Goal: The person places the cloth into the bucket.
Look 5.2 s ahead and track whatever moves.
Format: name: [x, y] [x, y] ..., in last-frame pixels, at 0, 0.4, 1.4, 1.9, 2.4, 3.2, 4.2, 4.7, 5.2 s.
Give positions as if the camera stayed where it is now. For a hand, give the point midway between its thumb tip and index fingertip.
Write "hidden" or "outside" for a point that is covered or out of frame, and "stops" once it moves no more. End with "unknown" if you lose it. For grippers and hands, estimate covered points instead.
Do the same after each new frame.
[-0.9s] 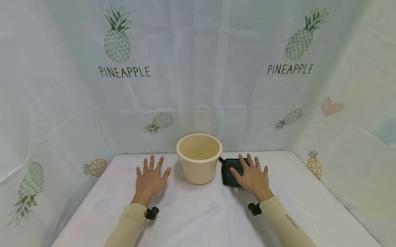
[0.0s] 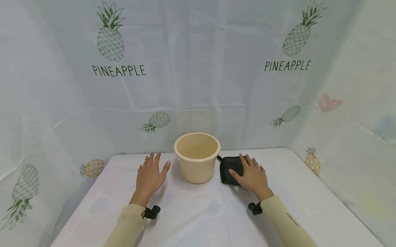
dark folded cloth: [233, 169] [233, 169] [235, 169] [235, 169] [235, 168] [235, 168] [241, 154] [242, 145] [241, 135]
left hand: [163, 159] [167, 152] [180, 151] stops
right hand: [237, 164] [237, 165] [241, 175] [243, 176] [244, 175] [245, 172] [252, 157] [254, 148] [253, 139]

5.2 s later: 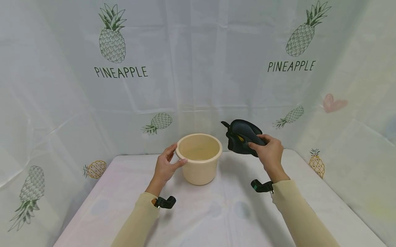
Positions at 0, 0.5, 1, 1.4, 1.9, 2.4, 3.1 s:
dark folded cloth: [243, 137] [243, 132] [238, 133] [226, 132] [210, 134] [202, 134] [197, 156]
right hand: [256, 141] [256, 136] [250, 136] [237, 136] [220, 136] [211, 137] [211, 135]

